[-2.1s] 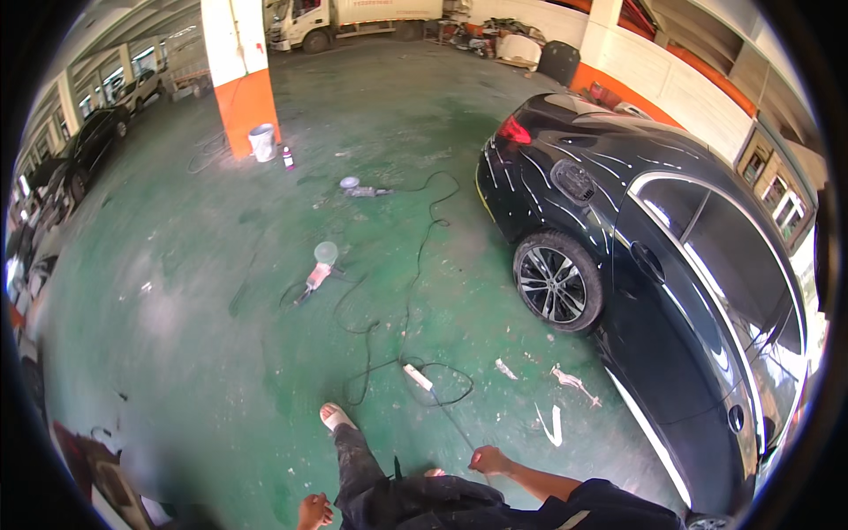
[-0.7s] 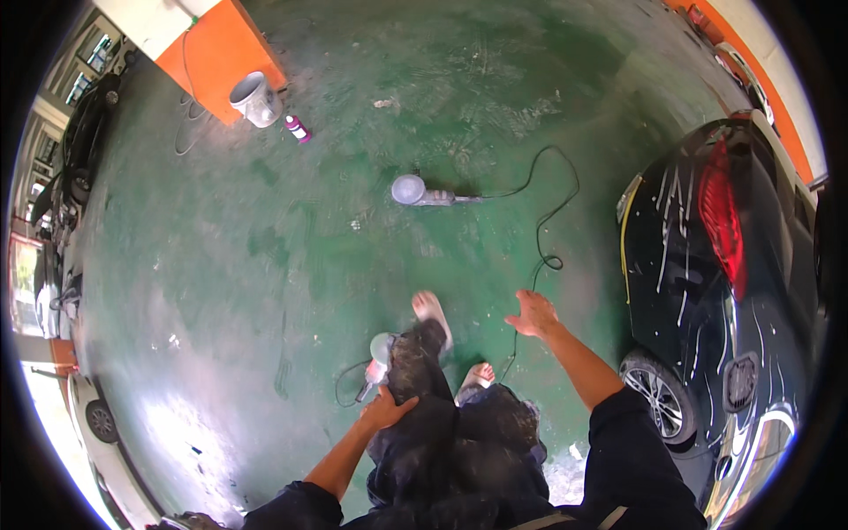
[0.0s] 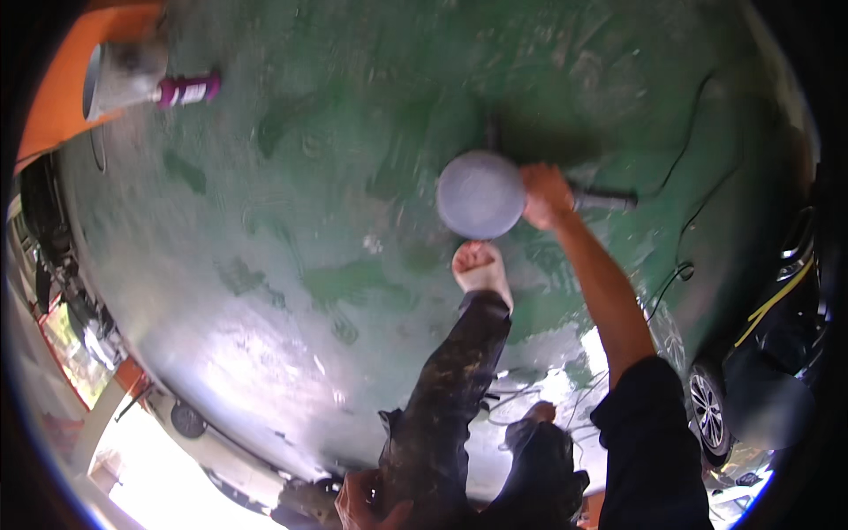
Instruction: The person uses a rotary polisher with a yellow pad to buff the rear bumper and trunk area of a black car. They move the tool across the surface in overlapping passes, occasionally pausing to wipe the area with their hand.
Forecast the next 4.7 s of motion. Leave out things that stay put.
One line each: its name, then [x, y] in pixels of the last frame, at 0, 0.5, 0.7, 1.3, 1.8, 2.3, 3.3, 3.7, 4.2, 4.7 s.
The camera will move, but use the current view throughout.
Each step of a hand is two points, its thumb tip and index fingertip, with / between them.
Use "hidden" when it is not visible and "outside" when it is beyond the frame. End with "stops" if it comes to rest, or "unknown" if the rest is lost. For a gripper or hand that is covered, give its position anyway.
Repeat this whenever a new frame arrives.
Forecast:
grey rotary polisher with yellow pad: [510, 196] [726, 465] hidden [775, 310] [815, 218] [786, 256] [778, 307] [813, 219] [792, 287] [805, 284]
left hand: [404, 473]/[362, 451] [663, 506]/[725, 445] unknown

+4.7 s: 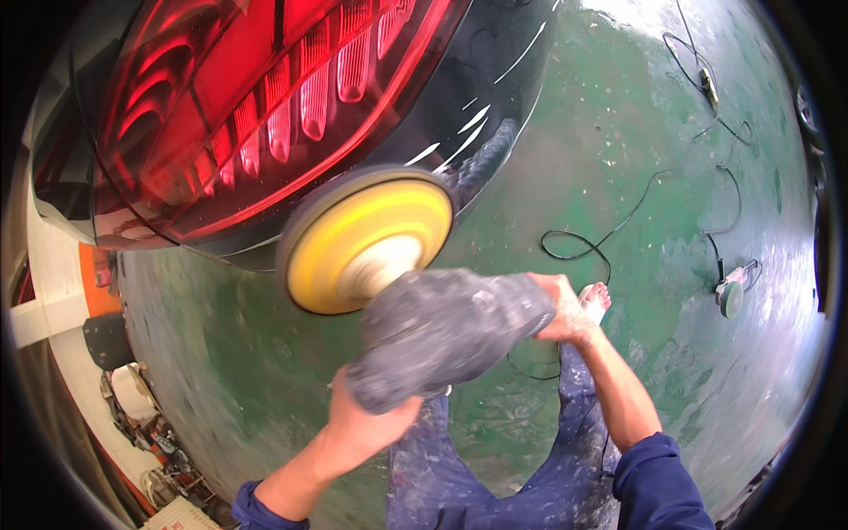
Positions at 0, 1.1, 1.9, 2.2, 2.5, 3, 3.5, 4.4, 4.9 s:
grey rotary polisher with yellow pad: [417, 305] [510, 218] [520, 202] [414, 306] [492, 237] [431, 301] [444, 279] [528, 203] [381, 306]
left hand: [422, 375]/[423, 354] [476, 358]/[464, 305] [504, 344]/[492, 298] [421, 395]/[413, 371] [474, 362]/[465, 316] [439, 390]/[431, 365] [437, 388]/[425, 342] [488, 351]/[473, 316] [346, 363]/[336, 344]
right hand: [519, 324]/[515, 292] [544, 306]/[539, 292] [529, 307]/[526, 279] [495, 343]/[485, 311] [536, 322]/[530, 300] [512, 338]/[501, 306] [507, 331]/[497, 301] [515, 317]/[512, 273] [441, 344]/[444, 311]

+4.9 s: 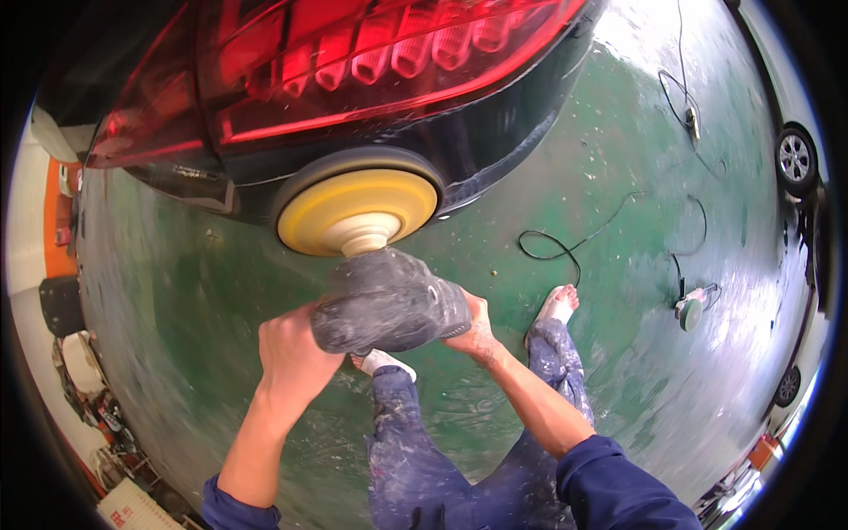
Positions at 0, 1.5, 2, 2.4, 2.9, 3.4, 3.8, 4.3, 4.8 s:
grey rotary polisher with yellow pad: [380, 276] [362, 264] [434, 252] [339, 277] [344, 272] [339, 260] [343, 262] [376, 268] [408, 257]
left hand: [346, 330]/[338, 309] [333, 311]/[318, 297] [371, 313]/[349, 291] [321, 309]/[308, 293] [334, 300]/[316, 283] [324, 292]/[306, 275] [332, 293]/[312, 278] [351, 297]/[335, 290] [370, 298]/[355, 286]
right hand: [430, 323]/[435, 290] [442, 322]/[459, 297] [468, 318]/[479, 295] [450, 334]/[461, 313] [472, 329]/[487, 309] [472, 331]/[489, 312] [471, 327]/[481, 302] [476, 325]/[487, 303] [487, 330]/[495, 300]

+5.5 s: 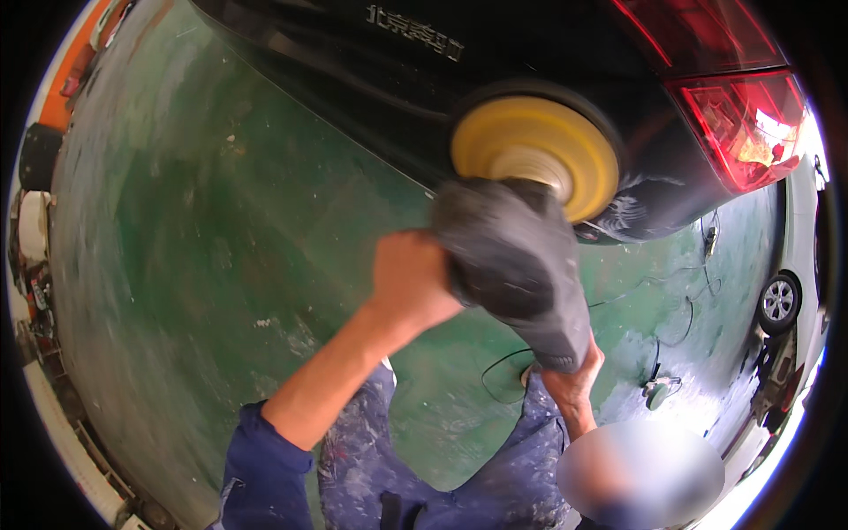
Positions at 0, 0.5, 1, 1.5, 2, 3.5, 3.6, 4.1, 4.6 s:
grey rotary polisher with yellow pad: [519, 238] [384, 203] [464, 187] [592, 183] [635, 224] [603, 223] [639, 246] [566, 207] [667, 270]
left hand: [476, 264]/[459, 253] [376, 221]/[367, 199] [430, 220]/[415, 202] [501, 189]/[497, 175] [556, 217]/[556, 208] [528, 234]/[526, 220] [579, 242]/[582, 234] [489, 219]/[485, 206] [640, 248]/[646, 237]
right hand: [541, 342]/[560, 319] [464, 316]/[481, 299] [487, 303]/[503, 285] [529, 306]/[543, 297] [548, 317]/[561, 307] [526, 312]/[538, 305] [538, 311]/[546, 310] [507, 298]/[517, 289] [559, 307]/[566, 314]

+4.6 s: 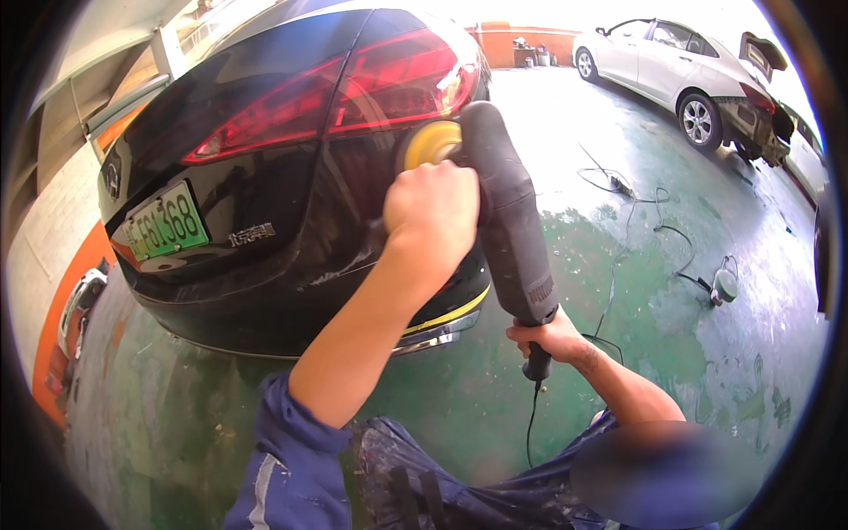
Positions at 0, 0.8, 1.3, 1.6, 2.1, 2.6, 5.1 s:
grey rotary polisher with yellow pad: [504, 205] [375, 269] [509, 226] [438, 255] [350, 313] [434, 286] [303, 366]
left hand: [445, 214]/[443, 207] [337, 303]/[327, 298] [454, 234]/[454, 229] [372, 288]/[369, 281] [324, 344]/[313, 336] [383, 324]/[376, 318] [294, 381]/[284, 381]
right hand: [510, 332]/[525, 331] [459, 367]/[468, 354] [510, 354]/[522, 352] [472, 373]/[484, 369] [440, 392]/[443, 378] [470, 385]/[477, 377] [396, 416]/[400, 398]

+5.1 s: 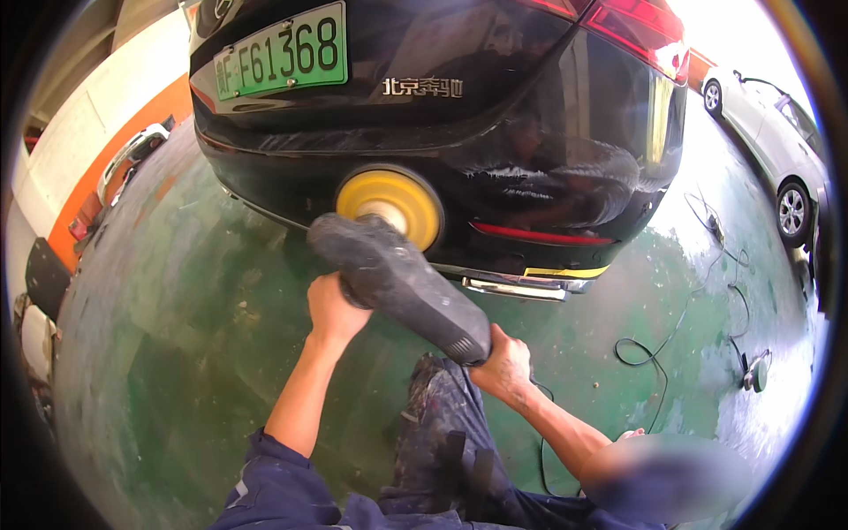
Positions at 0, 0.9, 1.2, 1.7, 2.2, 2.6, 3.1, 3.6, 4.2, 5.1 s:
grey rotary polisher with yellow pad: [395, 269] [352, 246] [489, 238] [432, 248] [562, 238] [444, 261] [587, 271] [387, 275] [467, 281] [412, 274]
left hand: [379, 284]/[365, 279] [328, 254]/[317, 253] [442, 252]/[427, 242] [406, 267]/[381, 262] [487, 252]/[480, 243] [430, 281]/[407, 277] [524, 294]/[522, 283] [381, 292]/[368, 286] [439, 301]/[425, 300] [399, 279]/[385, 270]
right hand: [475, 360]/[487, 341] [428, 348]/[449, 331] [495, 360]/[508, 358] [478, 368]/[494, 349] [520, 365]/[531, 368] [498, 372]/[510, 351] [535, 360]/[541, 354] [465, 353]/[476, 334] [506, 356]/[517, 335] [487, 333]/[500, 318]

